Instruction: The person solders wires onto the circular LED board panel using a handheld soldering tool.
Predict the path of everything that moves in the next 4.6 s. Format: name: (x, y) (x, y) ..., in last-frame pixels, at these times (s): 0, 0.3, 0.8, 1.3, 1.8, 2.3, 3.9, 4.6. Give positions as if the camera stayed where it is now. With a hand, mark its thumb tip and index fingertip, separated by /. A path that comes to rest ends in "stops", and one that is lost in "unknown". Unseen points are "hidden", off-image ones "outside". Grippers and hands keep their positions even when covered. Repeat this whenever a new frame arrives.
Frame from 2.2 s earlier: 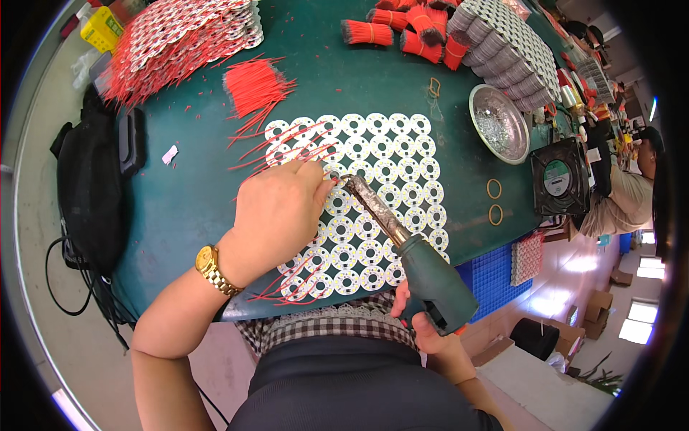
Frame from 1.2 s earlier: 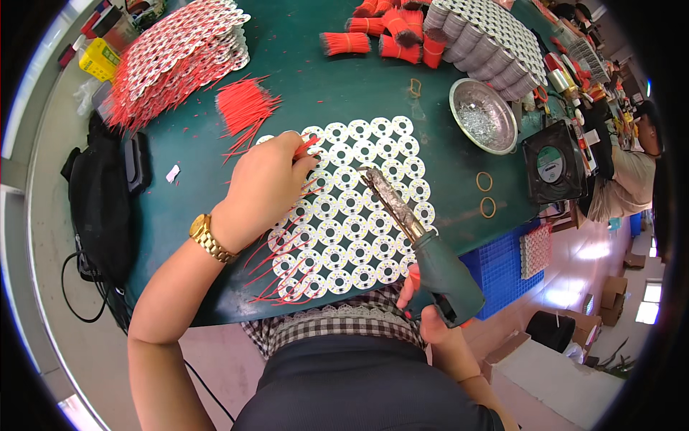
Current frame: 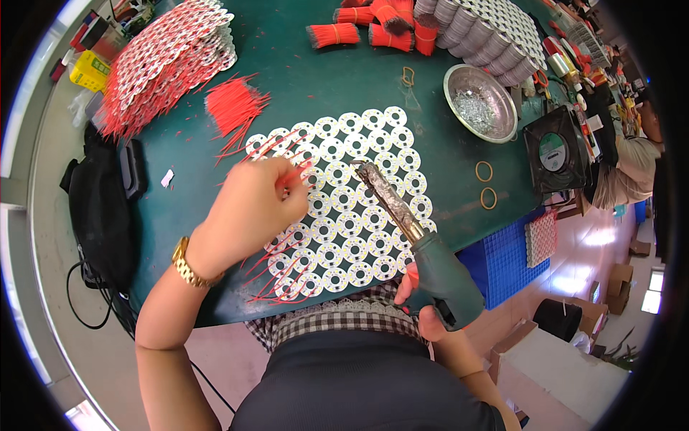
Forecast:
green soldering gun: (433, 259) (436, 274) (417, 276) (411, 278) (432, 272) (420, 252) (411, 194) (353, 189)
small bunch of red wires: (291, 177) (292, 195) (296, 192) (299, 191) (299, 192) (305, 183) (256, 178) (273, 220)
left hand: (300, 188)/(290, 191) (302, 206)/(288, 210) (305, 205)/(292, 207) (307, 205)/(295, 204) (304, 203)/(290, 204) (302, 187)/(294, 184) (292, 181)/(275, 204) (302, 215)/(300, 230)
right hand: (413, 316)/(408, 265) (418, 328)/(403, 291) (405, 331)/(396, 298) (386, 328)/(386, 295) (406, 317)/(405, 299) (408, 305)/(397, 269) (382, 254)/(378, 219) (309, 246)/(318, 209)

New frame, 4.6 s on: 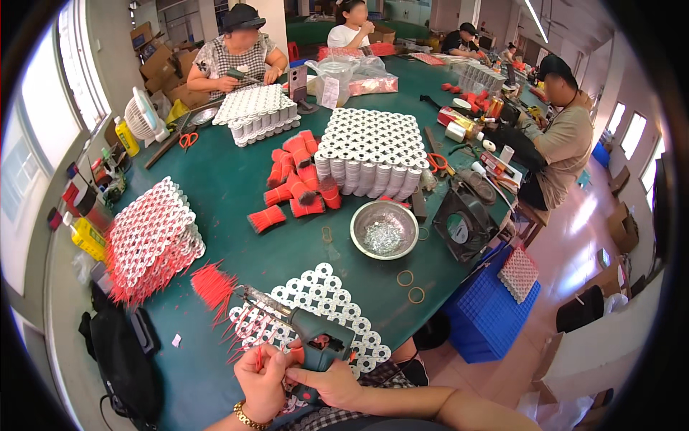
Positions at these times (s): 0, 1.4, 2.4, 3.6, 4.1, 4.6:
green soldering gun: (310, 325) (359, 356) (367, 355) (360, 327) (355, 322) (363, 318)
small bunch of red wires: (262, 357) (234, 322) hidden (299, 368) (311, 359) (322, 350)
left hand: (279, 350)/(282, 360) (243, 323)/(235, 344) unknown
right hand: (291, 369)/(291, 344) (346, 391)/(337, 381) (353, 395)/(344, 368) (336, 353)/(342, 325) (340, 362)/(341, 349) (344, 361)/(351, 334)

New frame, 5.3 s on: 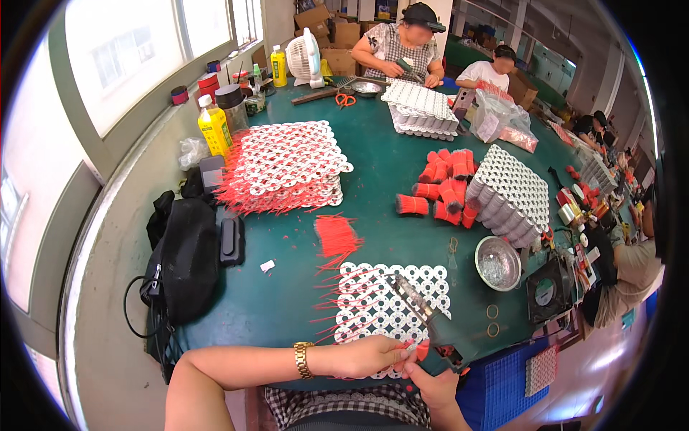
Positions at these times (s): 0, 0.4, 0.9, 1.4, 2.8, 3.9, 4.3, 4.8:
green soldering gun: (438, 329) (442, 326) (445, 330) (457, 328) (427, 357) (430, 372) (433, 377) (432, 379)
small bunch of red wires: (406, 345) (405, 345) (406, 354) (406, 356) (374, 310) (364, 298) (373, 322) (375, 325)
left hand: (411, 351)/(404, 369) (406, 344)/(399, 364) (407, 350)/(401, 371) (403, 358)/(406, 363) (371, 307)/(362, 310) (361, 300)/(347, 299) (369, 320)/(358, 321) (368, 323)/(359, 327)
right hand: (408, 366)/(423, 344) (405, 358)/(424, 335) (404, 358)/(409, 355) (416, 356)/(434, 333) (411, 384)/(415, 373) (410, 389)/(415, 372) (413, 402)/(414, 381) (424, 405)/(413, 388)

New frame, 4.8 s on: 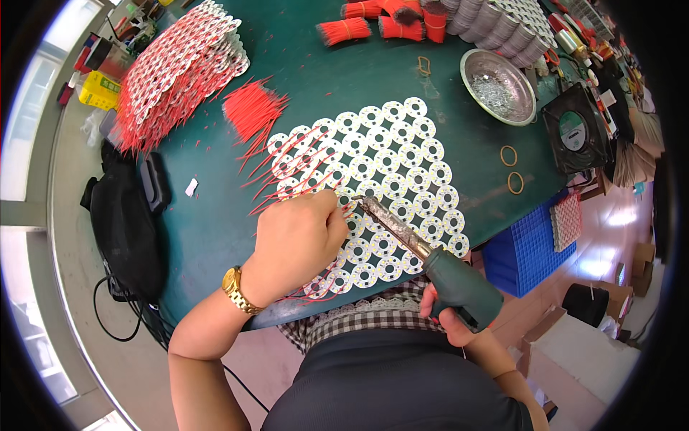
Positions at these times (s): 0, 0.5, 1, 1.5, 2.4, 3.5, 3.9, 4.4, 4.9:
green soldering gun: (448, 273) (446, 278) (470, 275) (456, 297) (447, 296) (454, 303) (449, 304) (466, 297) (445, 295)
small bunch of red wires: (347, 212) (346, 210) (323, 214) (343, 227) (346, 228) (343, 230) (344, 229) (333, 231) hidden
left hand: (335, 212)/(326, 221) (334, 212)/(326, 222) (315, 220)/(298, 231) (343, 230)/(328, 239) (340, 229)/(323, 241) (344, 236)/(331, 243) (346, 235)/(332, 243) (330, 240)/(313, 248) (338, 269)/(329, 262)
right hand: (442, 318)/(427, 284) (431, 307)/(430, 302) (444, 310)/(440, 275) (431, 333)/(429, 307) (424, 327)/(428, 313) (434, 348)/(431, 323) (423, 335)/(429, 317) (451, 332)/(439, 303) (427, 332)/(423, 297)

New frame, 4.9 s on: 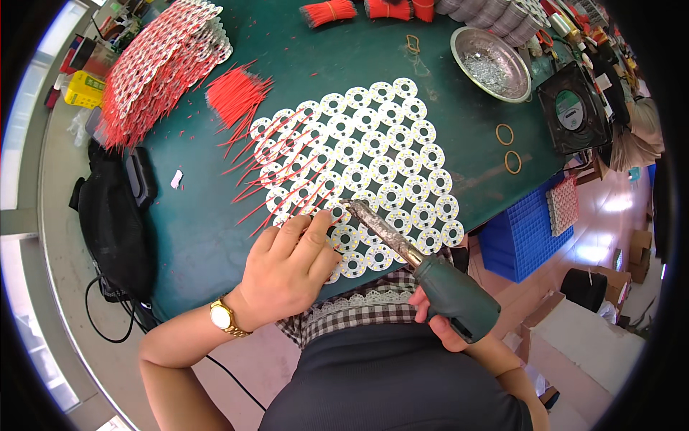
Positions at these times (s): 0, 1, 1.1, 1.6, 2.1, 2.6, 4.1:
green soldering gun: (441, 280) (429, 285) (429, 285) (434, 267) (433, 268) (478, 246) (468, 219)
white panel of circular LED boards: (356, 176) (356, 176) (356, 176) (356, 176) (356, 176) (356, 176) (344, 149)
left hand: (328, 257)/(318, 250) (338, 254)/(316, 251) (337, 254)/(316, 252) (331, 249)/(315, 247) (330, 241)/(314, 242) (328, 235)/(311, 233) (348, 233)/(343, 224)
right hand: (425, 320)/(419, 283) (414, 302)/(412, 283) (430, 297)/(412, 284) (424, 305)/(422, 289) (424, 305)/(424, 285) (460, 297)/(446, 261) (447, 270)/(443, 233)

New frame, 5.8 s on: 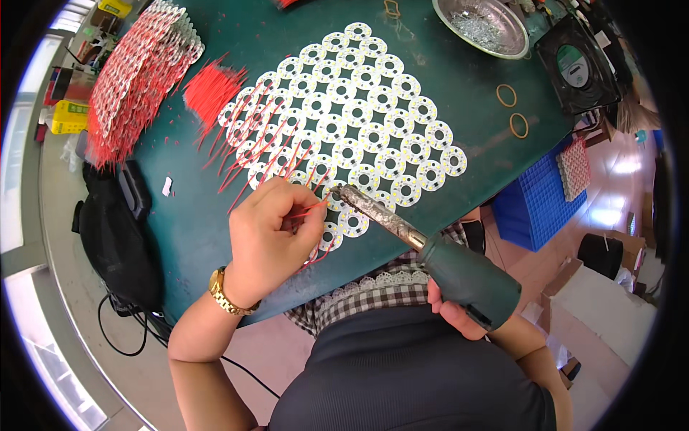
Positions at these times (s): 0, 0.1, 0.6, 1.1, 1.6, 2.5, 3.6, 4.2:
green soldering gun: (450, 264) (450, 264) (457, 264) (450, 265) (470, 263) (482, 262) (472, 261) (466, 267)
small bunch of red wires: (301, 214) (302, 214) (303, 216) (302, 217) (306, 215) (325, 210) (313, 228) (313, 228)
left hand: (319, 205)/(311, 207) (319, 204)/(311, 207) (319, 205)/(311, 208) (319, 206)/(312, 207) (321, 204)/(312, 208) (327, 214)/(326, 206) (331, 212)/(323, 217) (330, 212)/(321, 217)
right hand: (433, 309)/(435, 293) (436, 306)/(433, 292) (438, 310)/(435, 285) (433, 302)/(432, 290) (442, 302)/(439, 259) (454, 310)/(449, 267) (459, 313)/(443, 285) (444, 306)/(446, 292)

